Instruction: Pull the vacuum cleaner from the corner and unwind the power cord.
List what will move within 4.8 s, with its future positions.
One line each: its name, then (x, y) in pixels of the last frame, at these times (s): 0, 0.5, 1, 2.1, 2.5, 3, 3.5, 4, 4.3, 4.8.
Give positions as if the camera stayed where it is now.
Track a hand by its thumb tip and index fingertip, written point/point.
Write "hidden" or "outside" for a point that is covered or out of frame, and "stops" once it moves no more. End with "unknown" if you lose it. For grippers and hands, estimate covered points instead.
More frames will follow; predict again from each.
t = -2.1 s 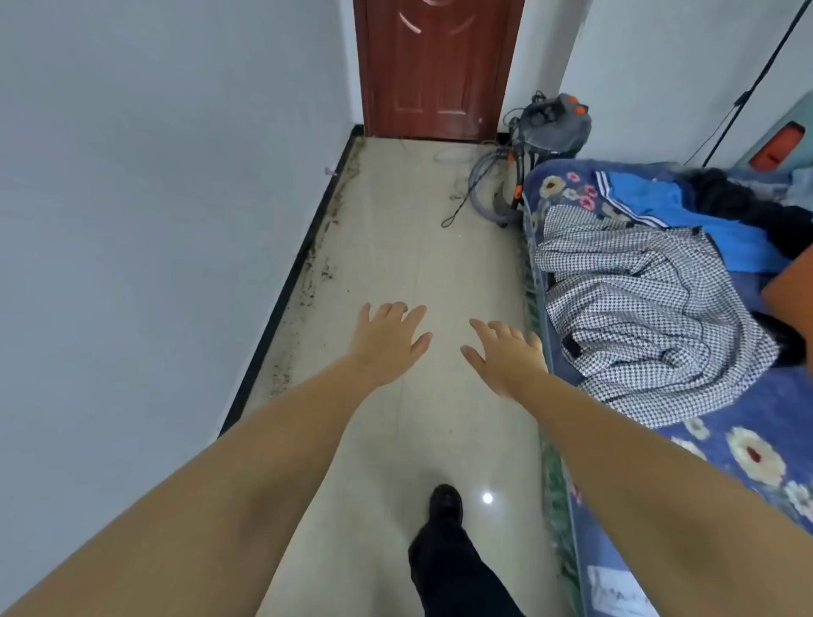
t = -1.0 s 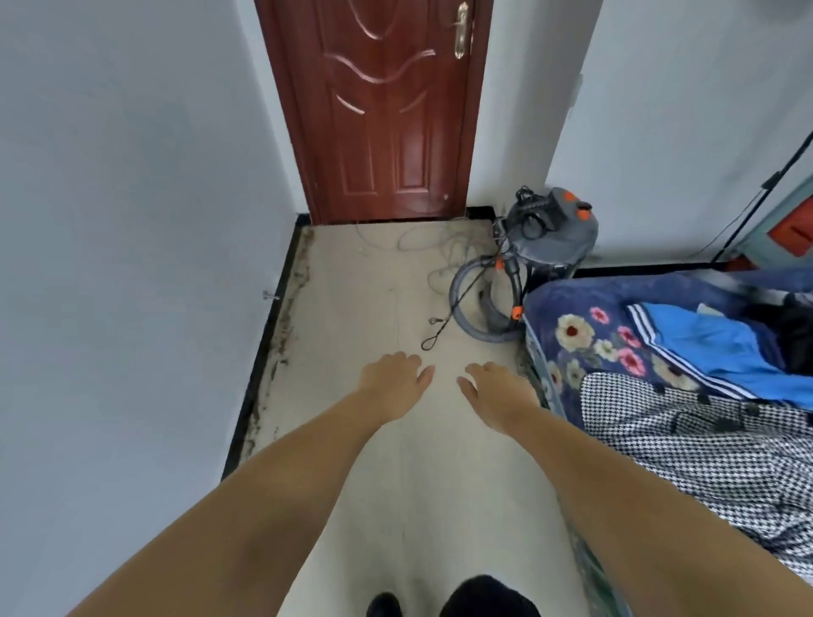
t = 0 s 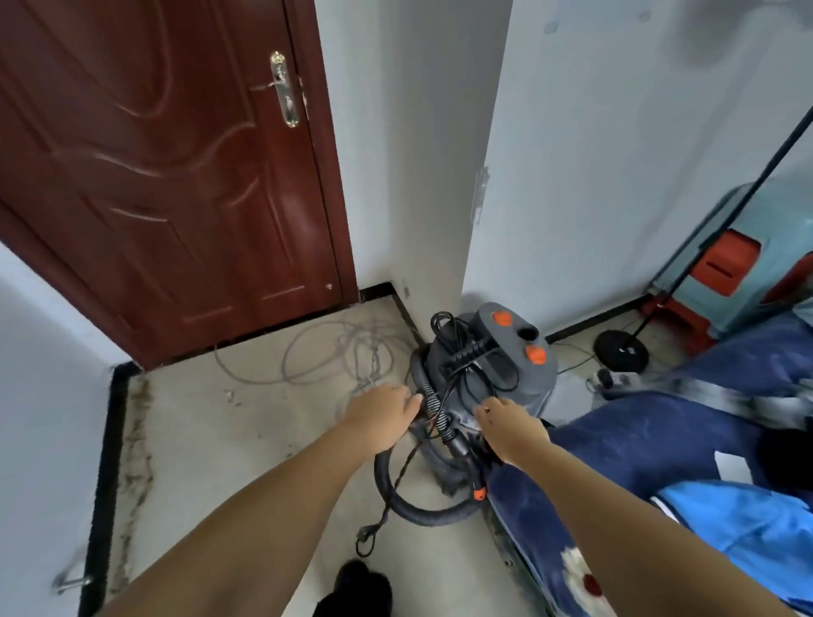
grey canister vacuum cleaner: (493, 366) (493, 366) (494, 371) (450, 423) (425, 465) (434, 571) outside outside outside outside
black power cord with plug: (460, 356) (460, 356) (459, 353) (410, 426) (385, 479) outside outside outside outside hidden
ribbed vacuum hose with black and orange nozzle: (426, 464) (426, 464) (420, 453) (417, 541) (412, 592) outside outside outside outside outside
left hand: (412, 395)/(400, 407) (443, 342)/(436, 352) (454, 336)/(426, 329) (397, 430)/(384, 439) (372, 489)/(361, 498) outside outside outside outside unknown
right hand: (485, 417)/(480, 413) (487, 356)/(485, 370) (490, 355)/(495, 371) (446, 415)/(440, 435) (422, 460)/(422, 479) (437, 585)/(437, 604) outside outside outside unknown

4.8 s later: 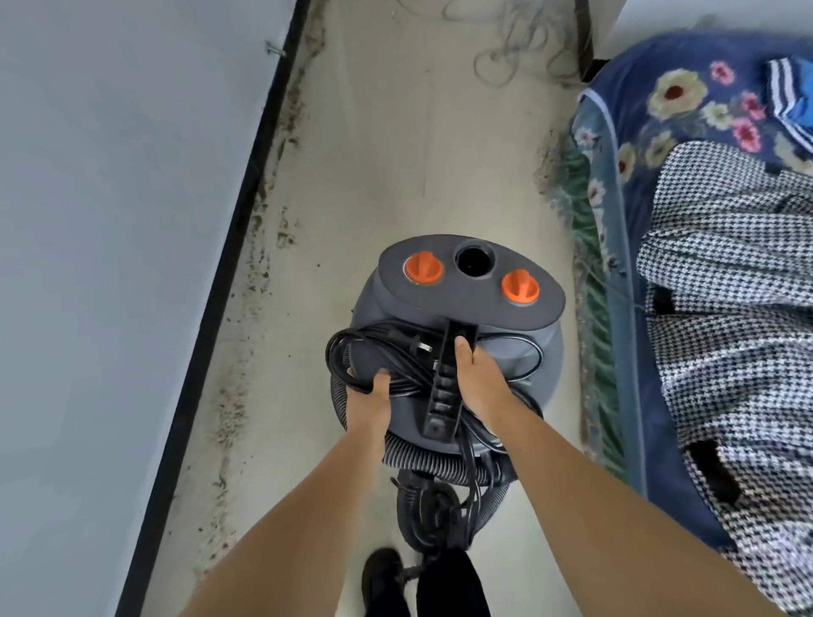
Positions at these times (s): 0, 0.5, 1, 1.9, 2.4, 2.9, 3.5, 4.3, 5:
grey canister vacuum cleaner: (453, 341) (431, 387) stops
black power cord with plug: (396, 356) (368, 415) (460, 442) (547, 540) outside hidden hidden hidden hidden
ribbed vacuum hose with black and orange nozzle: (426, 464) (388, 506) stops
left hand: (383, 367)/(367, 365) (303, 407)/(294, 391) (372, 424)/(376, 411) (385, 480)/(391, 446) outside unknown
right hand: (458, 335)/(450, 353) (440, 421)/(442, 438) (447, 502)/(480, 426) (527, 542)/(537, 540) outside unknown

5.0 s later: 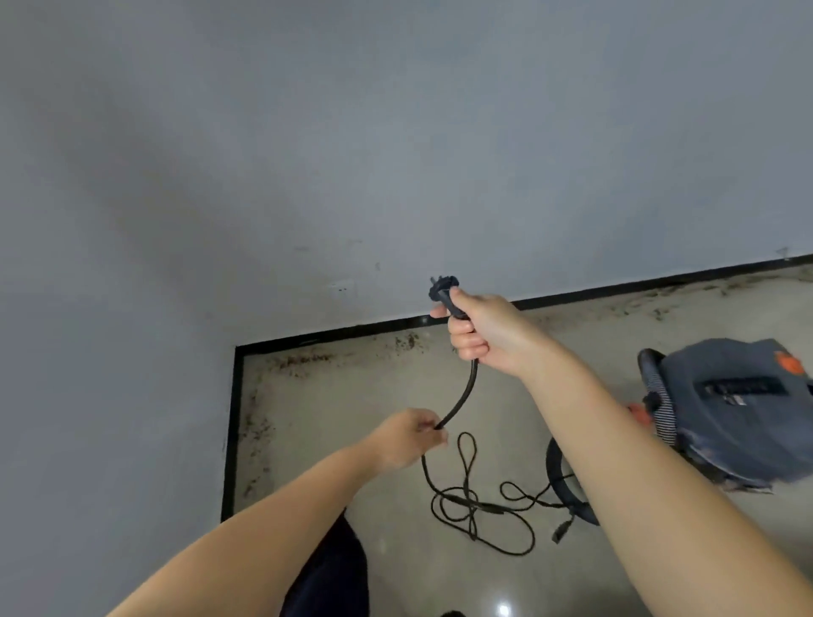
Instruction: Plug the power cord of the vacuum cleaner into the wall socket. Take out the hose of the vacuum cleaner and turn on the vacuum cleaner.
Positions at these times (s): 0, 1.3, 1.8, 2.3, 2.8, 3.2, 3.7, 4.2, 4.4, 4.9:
black power cord with plug: (451, 471) (365, 366) (338, 352) (341, 347) (340, 350) (461, 508) stops
left hand: (448, 432)/(444, 444) (373, 373)/(370, 383) (332, 299)/(325, 277) (333, 303)/(327, 274) (333, 302)/(330, 274) (322, 303)/(330, 279) (362, 243)/(367, 241) (416, 240)/(420, 243) (463, 250)/(467, 255) (656, 329)/(656, 331)
right hand: (454, 286)/(434, 313) (357, 317)/(351, 322) (348, 299)/(343, 304) (347, 295)/(341, 300) (345, 290)/(340, 296) (357, 298)/(354, 307) (388, 255)/(395, 255) (434, 263)/(445, 264) (490, 294)/(504, 293) (687, 392)/(690, 388)

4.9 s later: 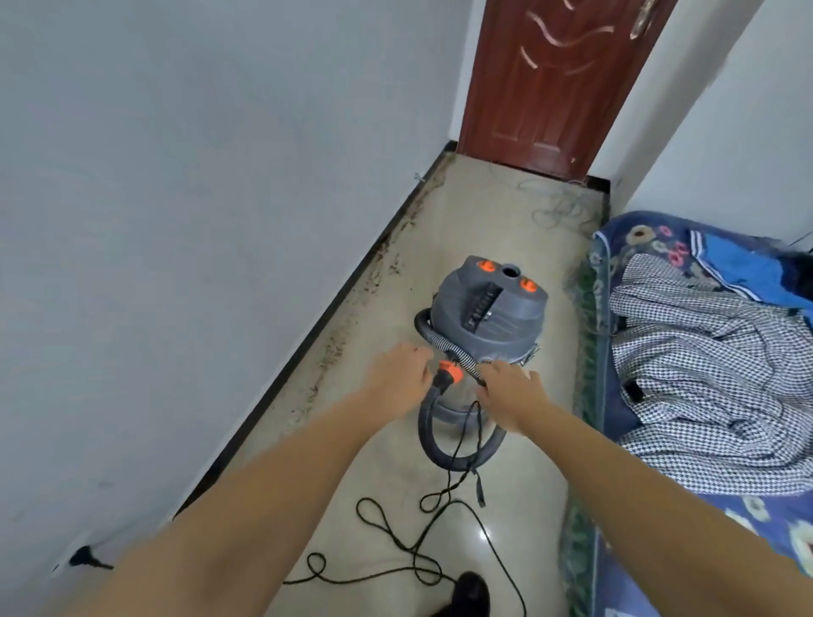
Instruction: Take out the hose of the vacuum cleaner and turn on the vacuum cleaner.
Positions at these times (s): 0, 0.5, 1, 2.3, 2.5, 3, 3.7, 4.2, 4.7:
grey canister vacuum cleaner: (489, 318) (489, 318) (487, 315) (493, 296) (493, 303) stops
ribbed vacuum hose with black and orange nozzle: (447, 363) (447, 363) (444, 358) (428, 307) (440, 298) (432, 244) (535, 241) (455, 348) (439, 349)
left hand: (425, 360)/(425, 356) (473, 319)/(471, 329) (434, 323)/(433, 331) (432, 266)/(435, 281) (449, 260)/(444, 272) (464, 254)/(456, 257) (487, 229)/(484, 218) (416, 325)/(421, 328) (417, 312)/(429, 322)
right hand: (479, 381)/(475, 369) (499, 314)/(499, 317) (465, 306)/(480, 316) (461, 287)/(450, 270) (443, 275)/(424, 248) (441, 226)/(430, 215) (585, 261)/(583, 264) (518, 358)/(513, 356) (505, 352)/(488, 349)

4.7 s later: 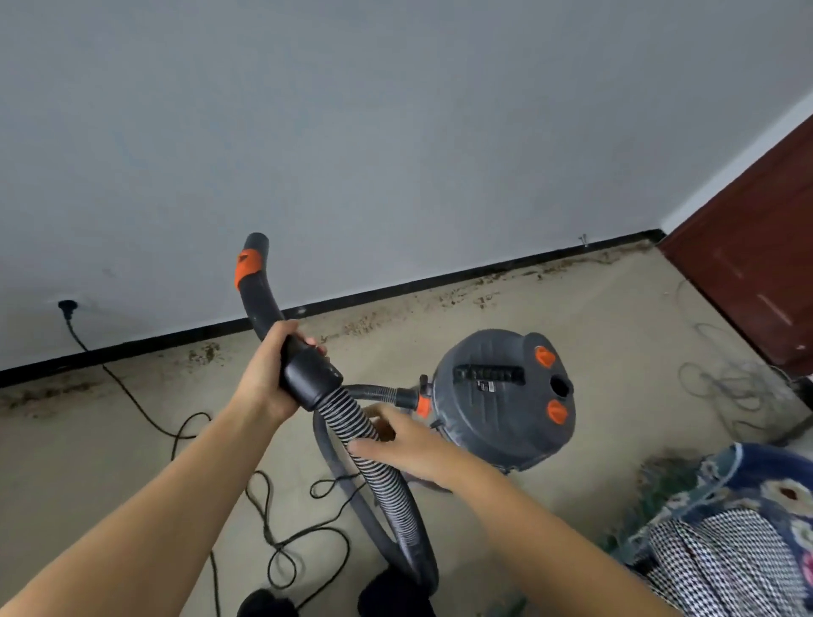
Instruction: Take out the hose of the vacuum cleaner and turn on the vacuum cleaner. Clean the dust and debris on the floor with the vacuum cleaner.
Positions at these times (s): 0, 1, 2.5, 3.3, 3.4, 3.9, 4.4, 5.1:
ribbed vacuum hose with black and orange nozzle: (315, 379) (437, 405) (395, 431) outside outside outside outside outside
left hand: (307, 323)/(306, 341) (421, 356)/(426, 370) (375, 378)/(369, 390) outside outside outside outside (146, 613)/outside
right hand: (345, 442)/(352, 424) (549, 408)/(550, 400) (429, 335)/(434, 350) outside outside outside outside outside

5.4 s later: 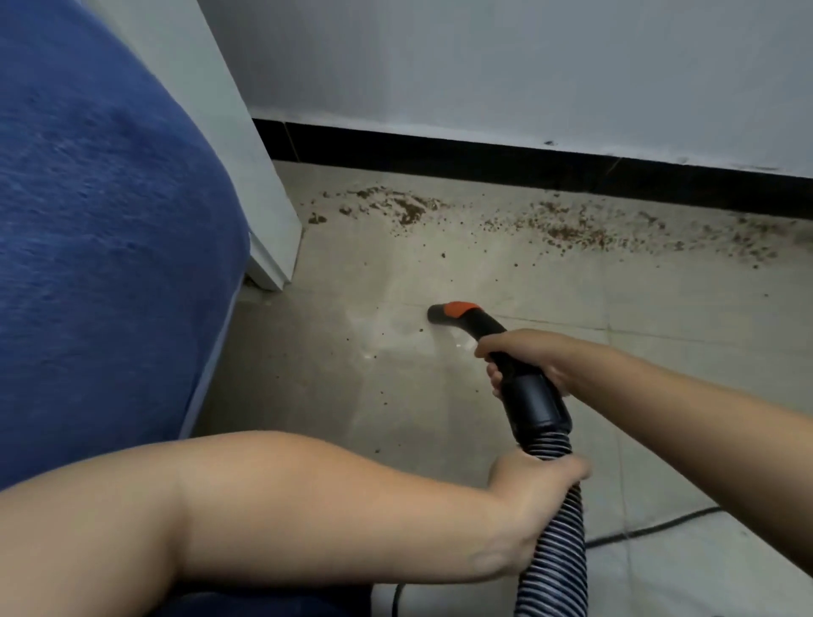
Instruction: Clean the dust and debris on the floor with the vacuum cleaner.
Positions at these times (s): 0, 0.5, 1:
ribbed vacuum hose with black and orange nozzle: (536, 410) (454, 391) (487, 379)
right hand: (472, 362)/(485, 362) (414, 334)/(424, 331) (463, 321)/(471, 321)

